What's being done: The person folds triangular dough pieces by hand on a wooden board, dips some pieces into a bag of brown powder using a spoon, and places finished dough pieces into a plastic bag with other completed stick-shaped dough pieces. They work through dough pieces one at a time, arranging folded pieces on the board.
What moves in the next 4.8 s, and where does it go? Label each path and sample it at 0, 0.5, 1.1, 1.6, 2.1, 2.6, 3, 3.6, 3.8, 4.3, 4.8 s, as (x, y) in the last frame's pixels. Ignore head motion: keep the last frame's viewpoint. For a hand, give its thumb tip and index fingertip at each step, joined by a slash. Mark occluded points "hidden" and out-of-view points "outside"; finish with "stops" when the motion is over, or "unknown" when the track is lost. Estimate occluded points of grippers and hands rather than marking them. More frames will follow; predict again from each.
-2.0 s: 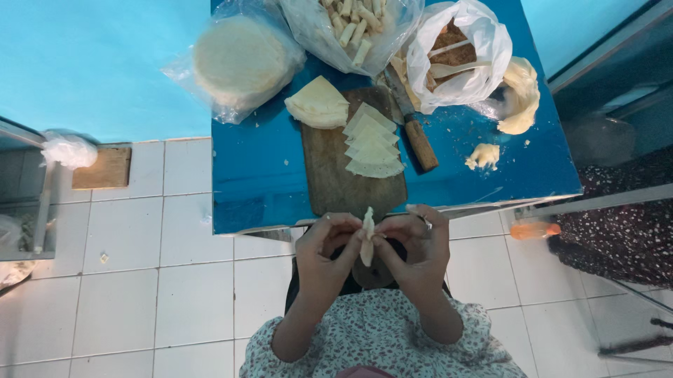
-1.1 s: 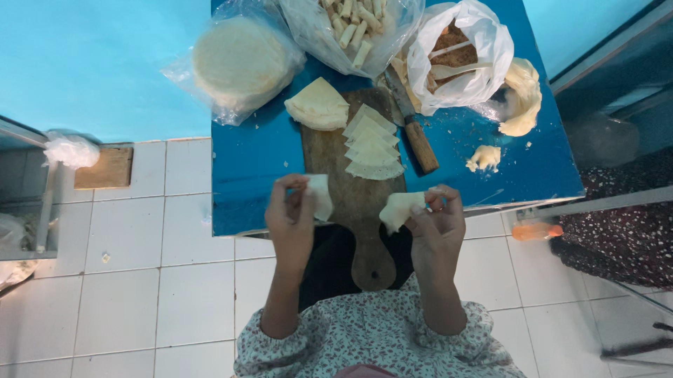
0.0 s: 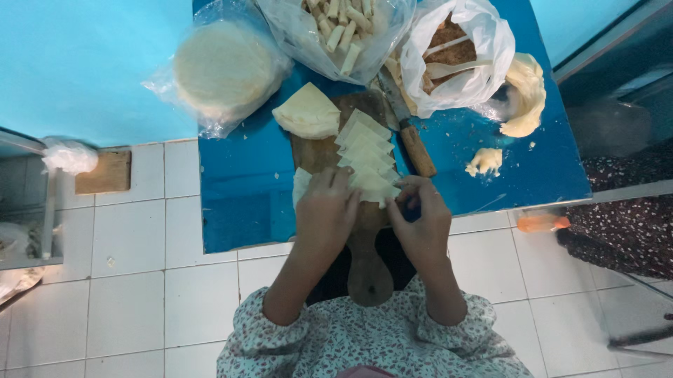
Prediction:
triangular dough wrapper: (302, 186) (312, 195) (377, 224) (369, 203) stops
left hand: (357, 193)/(350, 171) (308, 192)/(295, 180) (365, 232)/(346, 198) (357, 213)/(353, 174) (326, 203)/(315, 184) (326, 204)/(318, 189) (357, 223)/(354, 203) (374, 232)/(368, 210) stops
right hand: (389, 200)/(403, 184) (392, 196)/(407, 180) (389, 224)/(402, 195) (383, 203)/(400, 183) (495, 197)/(493, 170) (488, 198)/(476, 174) (452, 210)/(432, 189) (409, 196)/(387, 171) (402, 205)/(375, 185) (402, 188)/(375, 169) (407, 171)/(377, 150)

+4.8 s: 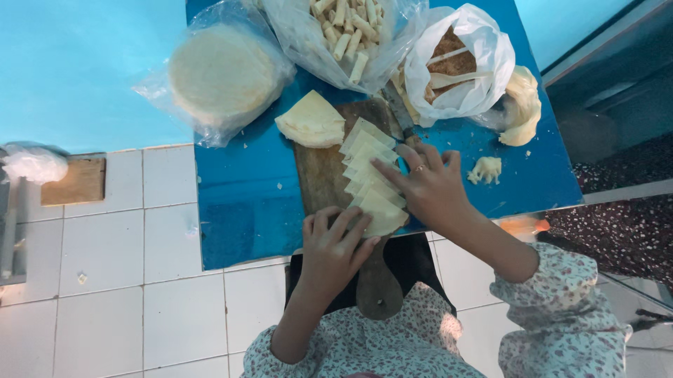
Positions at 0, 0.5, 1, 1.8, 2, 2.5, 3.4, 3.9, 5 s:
left hand: (375, 241)/(366, 218) (373, 239)/(365, 218) (370, 194)/(357, 166) (362, 194)/(351, 165) (364, 194)/(354, 165) (368, 192)/(357, 165) (367, 186)/(357, 161) (367, 186)/(356, 160) (360, 185)/(352, 160)
right hand: (404, 179)/(375, 158) (403, 167)/(382, 142) (396, 164)/(374, 139) (501, 205)/(483, 178) (500, 196)/(487, 181) (390, 154)/(362, 131) (393, 133)/(366, 113) (394, 140)/(365, 115) (456, 82)/(480, 41)

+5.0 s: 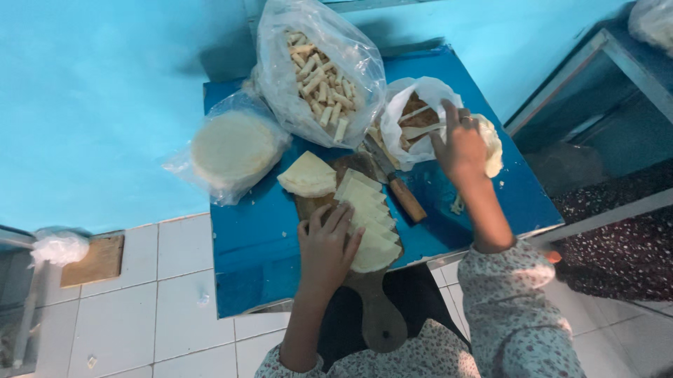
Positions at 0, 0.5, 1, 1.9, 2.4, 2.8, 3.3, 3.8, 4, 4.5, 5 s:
small pale plastic spoon: (422, 130) (415, 130) (415, 131) (419, 129) (420, 129) (416, 150) (384, 246) (429, 203) (443, 137) (416, 141) (416, 141)
left hand: (361, 231)/(351, 209) (354, 232)/(344, 210) (352, 234)/(342, 211) (346, 232)/(338, 209) (345, 260)/(323, 249) (351, 269)/(332, 265) (350, 265)/(341, 260) (356, 264)/(353, 257) (365, 266)/(363, 259) (367, 273)/(365, 263) (368, 270)/(368, 256)
right hand: (434, 133)/(445, 98) (427, 131)/(433, 103) (418, 138)/(428, 107) (427, 123)/(439, 105) (430, 119)/(444, 100) (438, 140)/(457, 118) (408, 249)/(424, 236) (442, 209)/(467, 204) (449, 143)/(485, 114) (384, 265)/(401, 235) (380, 271)/(391, 251)

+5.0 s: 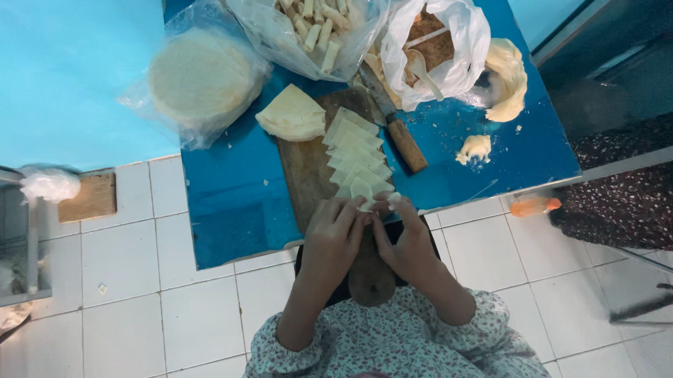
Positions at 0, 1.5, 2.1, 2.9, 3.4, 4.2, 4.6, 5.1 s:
triangular dough wrapper: (368, 197) (362, 195) (359, 191) (365, 190) (358, 183) (355, 190) (361, 178) (372, 143)
left hand: (361, 217)/(361, 203) (357, 210)/(355, 204) (351, 204)/(350, 200) (353, 198)/(350, 195) (357, 200)/(351, 195) (344, 183)/(341, 162) (357, 186)/(341, 151) (348, 181)/(331, 155)
right hand: (373, 218)/(386, 199) (372, 213)/(374, 178) (369, 201)/(366, 156) (377, 213)/(379, 200) (366, 203)/(370, 182) (369, 196)/(365, 183) (372, 177)/(391, 139) (367, 150)/(380, 95)

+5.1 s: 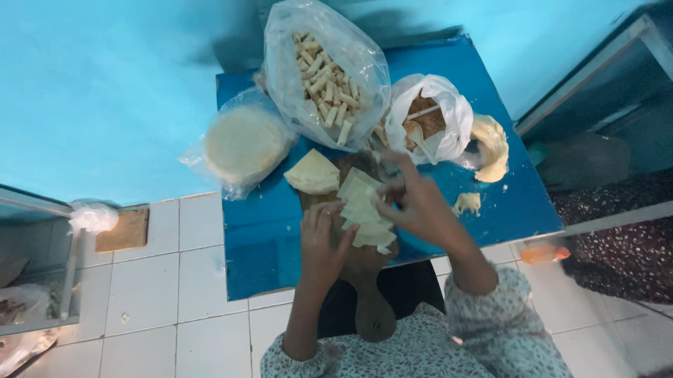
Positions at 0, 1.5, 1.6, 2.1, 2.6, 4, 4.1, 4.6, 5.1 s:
small pale plastic spoon: (420, 141) (423, 142) (422, 142) (430, 154) (387, 233) (442, 156) (444, 140) (429, 137) (429, 137)
left hand: (358, 226)/(344, 203) (354, 253)/(339, 241) (354, 253)/(339, 244) (356, 249)/(344, 240) (351, 250)/(345, 246) (362, 252)/(360, 244) (363, 253)/(361, 245) (366, 258)/(365, 247) (372, 259)/(370, 248)
right hand: (376, 200)/(387, 154) (434, 141)/(441, 118) (437, 139)/(446, 116) (460, 159)/(473, 136) (413, 236)/(420, 211) (470, 168)/(494, 153) (467, 152)/(493, 131) (390, 257)/(401, 231) (396, 254)/(409, 226)

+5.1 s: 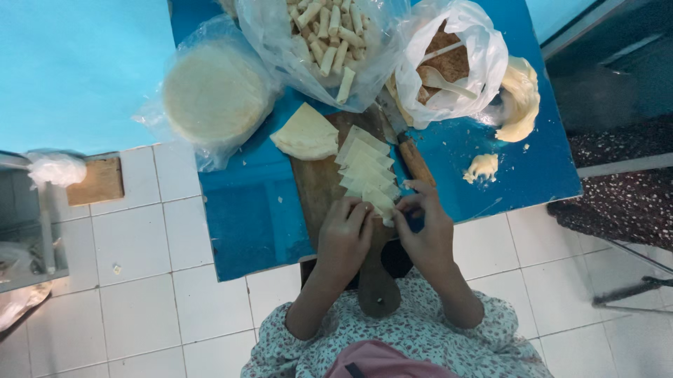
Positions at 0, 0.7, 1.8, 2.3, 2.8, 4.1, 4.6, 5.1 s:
triangular dough wrapper: (381, 206) (377, 201) (370, 202) (370, 204) (370, 200) (366, 199) (367, 196) (364, 193)
left hand: (370, 219)/(367, 208) (368, 219)/(369, 206) (364, 219)/(363, 212) (365, 227)/(363, 212) (363, 214)/(362, 207) (363, 218)/(363, 206) (366, 212)/(364, 203) (358, 211)/(357, 203)
right hand: (395, 212)/(410, 183) (379, 222)/(394, 199) (378, 224)/(383, 205) (377, 216)/(381, 199) (377, 213)/(384, 196) (373, 212)/(384, 176) (375, 214)/(376, 197) (374, 208)/(375, 190)

